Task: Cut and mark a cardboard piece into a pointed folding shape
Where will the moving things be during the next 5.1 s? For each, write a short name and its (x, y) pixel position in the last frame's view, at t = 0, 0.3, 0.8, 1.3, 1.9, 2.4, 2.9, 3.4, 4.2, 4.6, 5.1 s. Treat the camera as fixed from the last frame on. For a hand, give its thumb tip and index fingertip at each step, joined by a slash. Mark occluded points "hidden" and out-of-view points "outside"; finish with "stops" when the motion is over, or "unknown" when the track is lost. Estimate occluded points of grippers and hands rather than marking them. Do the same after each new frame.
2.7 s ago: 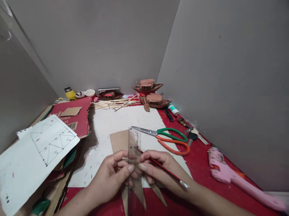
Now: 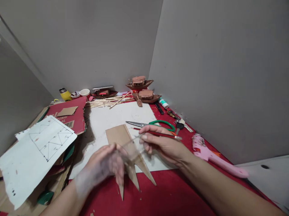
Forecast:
clear plastic ruler: (115, 163) (132, 127) (118, 126) (109, 128) (112, 125) (111, 125) (109, 125) (110, 125) stops
red pencil: (157, 133) (154, 141) (155, 146) (131, 119) (134, 120) stops
left hand: (117, 144)/(125, 158) (125, 145)/(127, 140) (128, 136)/(123, 140) (115, 134)/(112, 136) (115, 130)/(109, 125) (115, 129)/(111, 127) (115, 131)/(110, 125) stops
right hand: (140, 134)/(141, 133) (134, 139)/(140, 141) (136, 142)/(137, 142) (122, 115)/(121, 120) (127, 112)/(122, 120) (126, 114)/(122, 119) (124, 118)/(122, 119) (126, 113)/(122, 119) (123, 116)/(123, 119) stops

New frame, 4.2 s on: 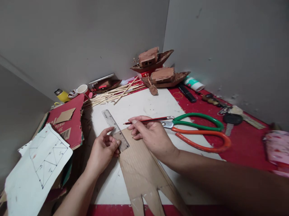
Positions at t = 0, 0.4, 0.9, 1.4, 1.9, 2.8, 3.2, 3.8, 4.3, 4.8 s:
red pencil: (149, 121) (149, 120) (148, 121) (148, 121) (146, 123) (147, 135) stops
right hand: (129, 119)/(129, 122) (129, 119)/(128, 122) (129, 120)/(128, 122) (130, 121)/(127, 122) (127, 126)/(134, 129) (129, 143)/(135, 146) (129, 143)/(134, 146) (130, 145)/(135, 149) stops

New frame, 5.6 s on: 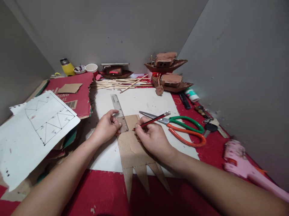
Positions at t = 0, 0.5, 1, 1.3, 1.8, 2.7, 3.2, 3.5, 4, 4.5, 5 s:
clear plastic ruler: (119, 112) (113, 111) (114, 113) stops
red pencil: (151, 121) (157, 117) (156, 117) (156, 117) (156, 117) (157, 118) (153, 123) (151, 124) (145, 128) (146, 130) (161, 125)
left hand: (121, 123)/(120, 113) (116, 122)/(115, 111) (117, 125)/(114, 113) (117, 124)/(113, 112) (117, 124)/(112, 111) (119, 123)/(112, 110) (120, 123)/(113, 110) stops
right hand: (135, 127)/(137, 130) (136, 119)/(141, 121) (136, 120)/(140, 122) (136, 120)/(139, 123) (136, 120)/(139, 124) (135, 120)/(137, 124) (134, 126)/(132, 124) (132, 128)/(134, 128) (130, 132)/(131, 135) (132, 132)/(133, 136) (138, 123)/(138, 126)

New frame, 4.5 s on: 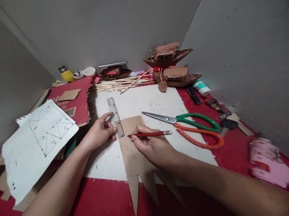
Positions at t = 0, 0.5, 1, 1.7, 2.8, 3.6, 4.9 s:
clear plastic ruler: (115, 117) (115, 117) (122, 113) (133, 116) (134, 111) stops
red pencil: (149, 134) (165, 129) (167, 134) (174, 110) (173, 111) (171, 111) (179, 108)
left hand: (119, 128)/(115, 114) (119, 128)/(115, 115) (133, 132)/(127, 118) (143, 127)/(133, 118) (142, 121)/(131, 112) (141, 120)/(130, 110) (142, 120)/(130, 108)
right hand: (135, 137)/(136, 141) (140, 127)/(140, 131) (143, 120)/(140, 115) (158, 102)/(149, 106) (158, 103)/(149, 107) (157, 103)/(149, 108) (163, 100)/(152, 109)

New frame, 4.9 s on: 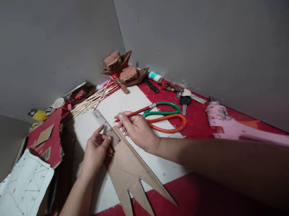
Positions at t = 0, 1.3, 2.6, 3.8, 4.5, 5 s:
clear plastic ruler: (107, 128) (107, 128) (106, 128) (112, 147) (109, 165) (113, 159)
red pencil: (135, 113) (129, 122) (129, 122) (134, 131) (148, 158) (150, 154)
left hand: (114, 135)/(105, 125) (112, 137)/(106, 126) (111, 137)/(106, 127) (102, 162)/(106, 146) (103, 183)/(111, 162) (113, 183)/(116, 164)
right hand: (118, 113)/(115, 123) (118, 133)/(123, 141) (119, 133)/(124, 140) (113, 134)/(116, 138) (130, 153)/(129, 150) (131, 147)/(133, 149)

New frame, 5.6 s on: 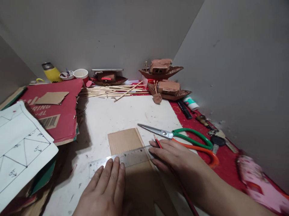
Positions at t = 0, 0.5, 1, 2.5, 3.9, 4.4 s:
right hand: (154, 156)/(151, 161) (157, 158)/(150, 158) (157, 157)/(157, 165) (160, 157)/(155, 166) (159, 157)/(159, 168) (161, 158)/(158, 167)

